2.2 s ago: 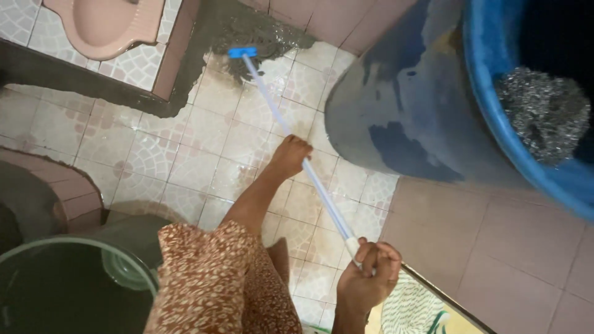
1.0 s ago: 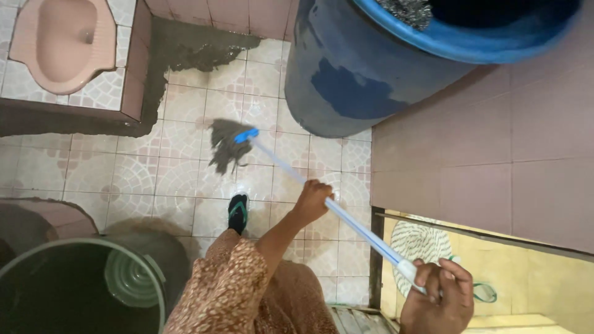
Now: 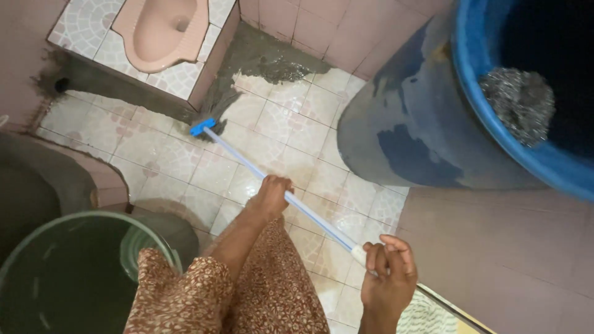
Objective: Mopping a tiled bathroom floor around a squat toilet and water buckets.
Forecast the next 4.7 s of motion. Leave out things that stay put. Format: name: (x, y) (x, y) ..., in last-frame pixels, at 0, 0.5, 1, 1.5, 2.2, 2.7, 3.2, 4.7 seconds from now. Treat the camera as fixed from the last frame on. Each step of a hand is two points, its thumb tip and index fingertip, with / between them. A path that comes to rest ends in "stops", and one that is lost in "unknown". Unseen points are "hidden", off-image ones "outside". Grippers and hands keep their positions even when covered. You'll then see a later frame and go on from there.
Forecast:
string mop with blue and white handle: (256, 171) (295, 212) (354, 156) (253, 148) (257, 181) (364, 115) (363, 128) outside
left hand: (288, 193)/(292, 193) (327, 222)/(324, 226) (372, 191)/(376, 189) (283, 177)/(288, 172) (297, 196)/(298, 204) (374, 153)/(371, 141) (374, 166)/(367, 162) outside
right hand: (392, 247)/(384, 241) (450, 325)/(442, 312) (454, 275)/(449, 275) (372, 209)/(367, 206) (393, 246)/(385, 239) (392, 208)/(388, 196) (395, 222)/(393, 211) outside

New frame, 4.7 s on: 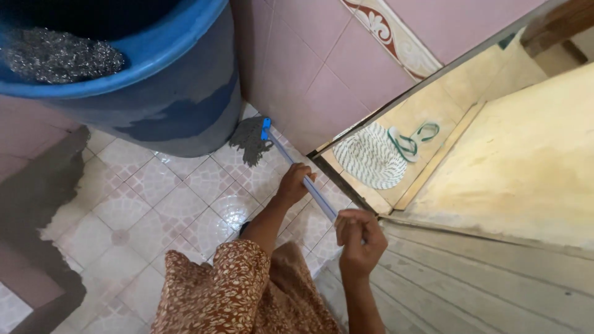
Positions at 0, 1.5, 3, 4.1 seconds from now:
string mop with blue and white handle: (289, 160) (266, 177) (193, 328) outside
left hand: (315, 176)/(307, 179) (310, 178)/(305, 179) (230, 274)/(211, 276) (184, 297)/(168, 299)
right hand: (355, 216)/(344, 214) (383, 179)/(371, 175) (232, 265)/(221, 274) (157, 277)/(150, 283)

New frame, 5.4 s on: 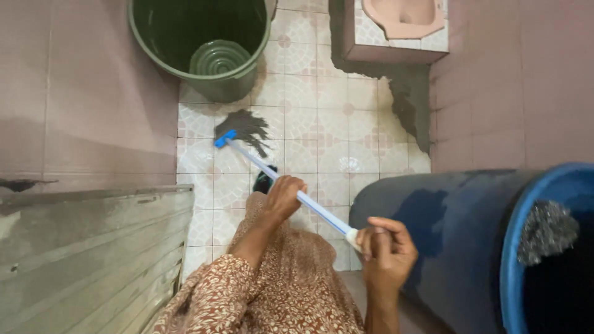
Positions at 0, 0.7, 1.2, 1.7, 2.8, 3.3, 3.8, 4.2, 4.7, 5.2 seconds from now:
string mop with blue and white handle: (269, 173) (291, 70) (307, 43) (247, 108) (310, 41) outside (339, 62) (350, 118) (344, 67) outside
left hand: (303, 189)/(300, 197) (334, 95)/(328, 99) (342, 72)/(342, 70) (288, 126)/(293, 126) (337, 76)/(330, 80) (320, 41)/(317, 35) (360, 106)/(352, 105) (377, 155)/(368, 157) (371, 114)/(361, 118) (357, 20)/(351, 25)
right hand: (380, 227)/(373, 222) (398, 102)/(389, 100) (385, 79)/(380, 69) (369, 97)/(364, 93) (374, 74)/(368, 66) (331, 41)/(324, 30) (408, 90)/(404, 82) (467, 140)/(464, 132) (448, 63)/(443, 56) outside

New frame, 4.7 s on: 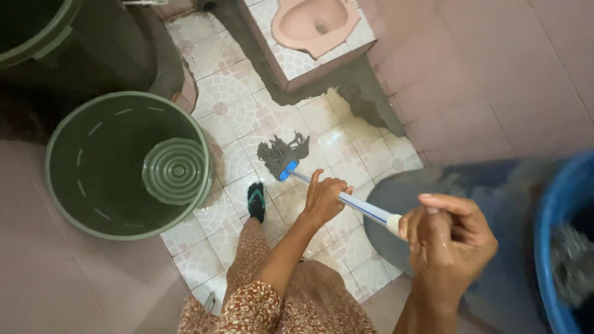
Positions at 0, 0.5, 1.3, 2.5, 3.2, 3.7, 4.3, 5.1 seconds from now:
string mop with blue and white handle: (307, 180) (246, 73) (278, 106) (240, 42) (285, 107) (389, 247) (413, 194) (338, 176)
left hand: (352, 189)/(344, 195) (294, 104)/(290, 111) (303, 134)/(305, 125) (257, 82)/(258, 67) (295, 146)/(302, 135) (392, 285)/(385, 278) (388, 223)/(389, 223) (331, 204)/(335, 201)
right hand: (432, 202)/(424, 200) (369, 109)/(361, 105) (362, 131)/(357, 126) (291, 79)/(284, 75) (360, 160)/(356, 156) outside (424, 291)/(421, 286) (414, 265)/(413, 259)

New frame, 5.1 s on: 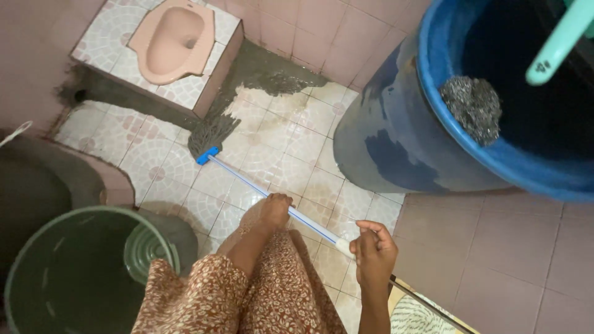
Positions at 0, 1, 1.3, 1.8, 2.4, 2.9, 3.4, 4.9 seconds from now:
string mop with blue and white handle: (263, 191) (360, 213) (334, 166) (230, 185) (273, 265) (306, 298) (183, 251) outside
left hand: (288, 209)/(290, 204) (368, 243)/(376, 243) (350, 192)/(350, 192) (267, 207)/(271, 202) (311, 274)/(316, 271) (349, 312)/(341, 308) (215, 266)/(215, 247) outside
right hand: (364, 230)/(358, 225) outside/(453, 333) (407, 247)/(401, 244) (337, 217)/(332, 213) outside outside (266, 297)/(261, 293) outside

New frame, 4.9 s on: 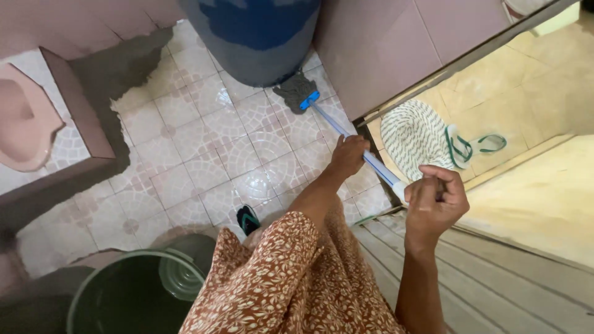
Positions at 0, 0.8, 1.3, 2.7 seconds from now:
string mop with blue and white handle: (342, 132) (193, 178) (238, 186) (199, 211)
left hand: (370, 156)/(366, 152) (234, 191)/(232, 182) (286, 202)/(287, 190) (234, 208)/(232, 204)
right hand: (430, 172)/(425, 171) (261, 199)/(253, 198) (337, 216)/(328, 214) (280, 210)/(274, 207)

